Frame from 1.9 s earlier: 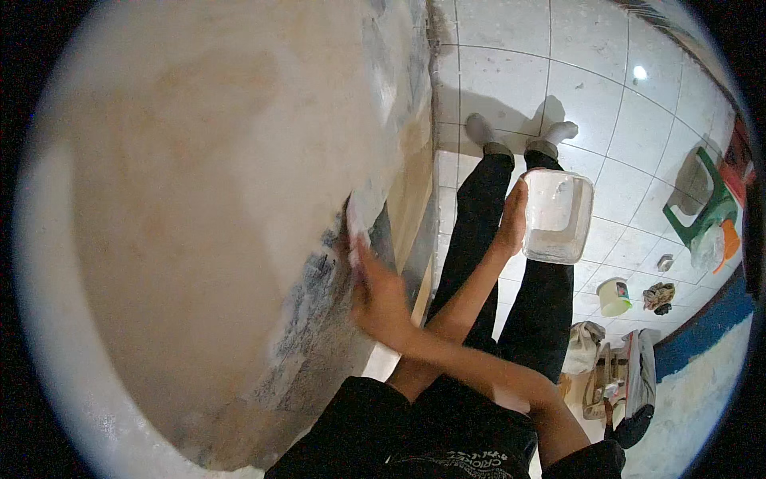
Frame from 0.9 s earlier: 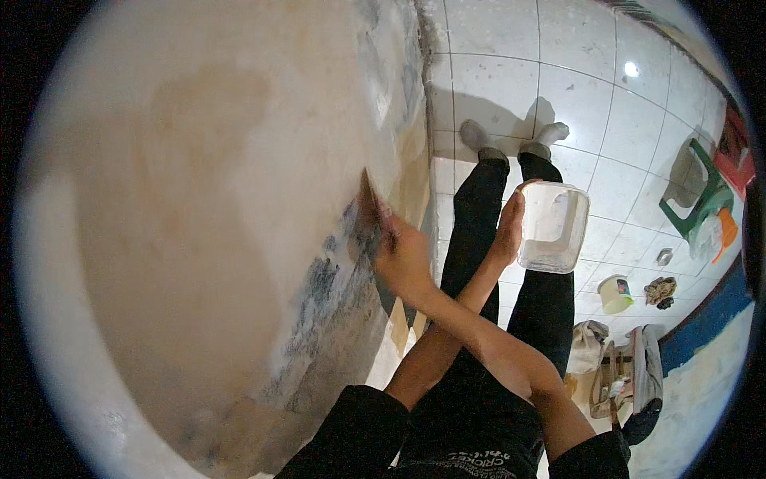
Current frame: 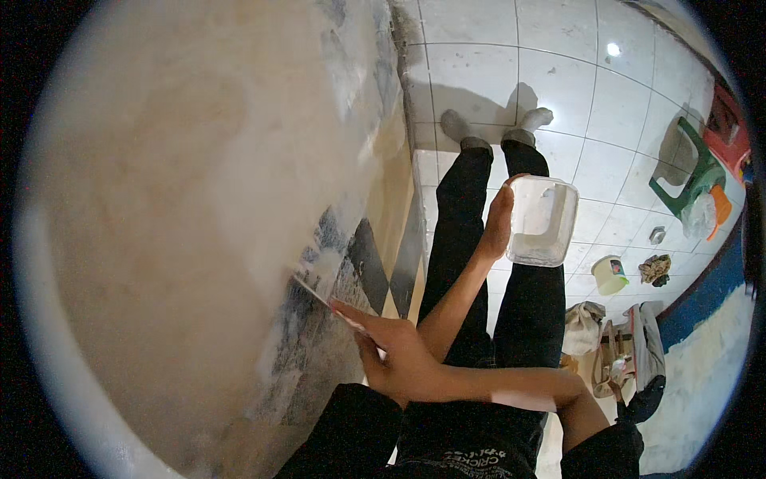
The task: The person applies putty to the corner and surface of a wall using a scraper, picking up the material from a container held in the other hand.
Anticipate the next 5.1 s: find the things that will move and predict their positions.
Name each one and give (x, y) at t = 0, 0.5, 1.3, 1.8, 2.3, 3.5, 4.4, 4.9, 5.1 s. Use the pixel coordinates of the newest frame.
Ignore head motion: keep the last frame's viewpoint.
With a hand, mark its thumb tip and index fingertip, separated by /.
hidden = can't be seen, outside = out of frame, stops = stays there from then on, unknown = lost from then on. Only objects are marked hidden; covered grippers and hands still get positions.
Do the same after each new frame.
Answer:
flat red putty scraper: (326, 302) (311, 297) (412, 125) (387, 146) (339, 206) (357, 183) (397, 139) (397, 179) (375, 148)
right hand: (368, 321)/(347, 285) (340, 340)/(323, 295) (408, 139)/(403, 131) (399, 164)/(393, 154) (370, 225)/(361, 221) (382, 201)/(373, 190) (408, 157)/(402, 144) (408, 198)/(397, 171) (389, 170)/(380, 154)

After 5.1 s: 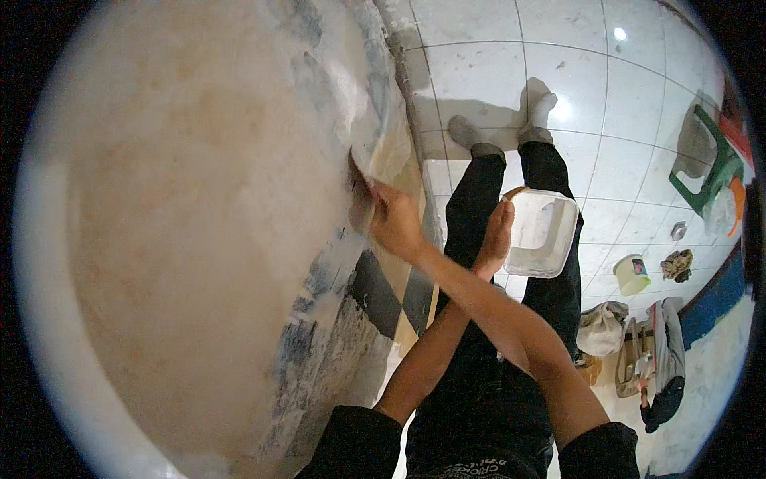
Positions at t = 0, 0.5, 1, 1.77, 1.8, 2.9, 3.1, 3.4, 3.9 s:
flat red putty scraper: (364, 180) (358, 189) (369, 199) (390, 189) (375, 177) (344, 245) (340, 309) (344, 257) (355, 155)
right hand: (381, 201)/(369, 185) (378, 224)/(366, 194) (388, 232)/(374, 204) (393, 223)/(384, 195) (389, 218)/(380, 189) (369, 286)/(355, 252) (390, 325)/(366, 291) (368, 305)/(350, 268) (371, 197)/(361, 168)

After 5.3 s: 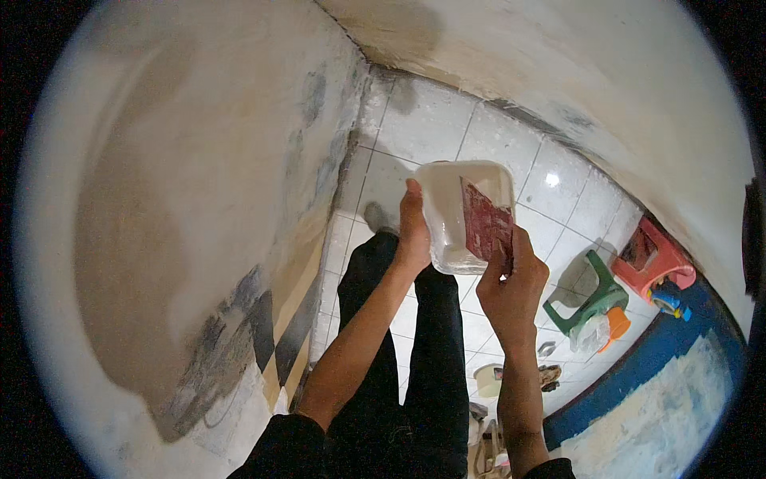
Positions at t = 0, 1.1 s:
white plastic putty container: (464, 216) (398, 217)
flat red putty scraper: (486, 224) (322, 97)
left hand: (406, 181)/(443, 177) (361, 199)/(377, 196)
right hand: (496, 251)/(497, 228) (331, 114)/(327, 100)

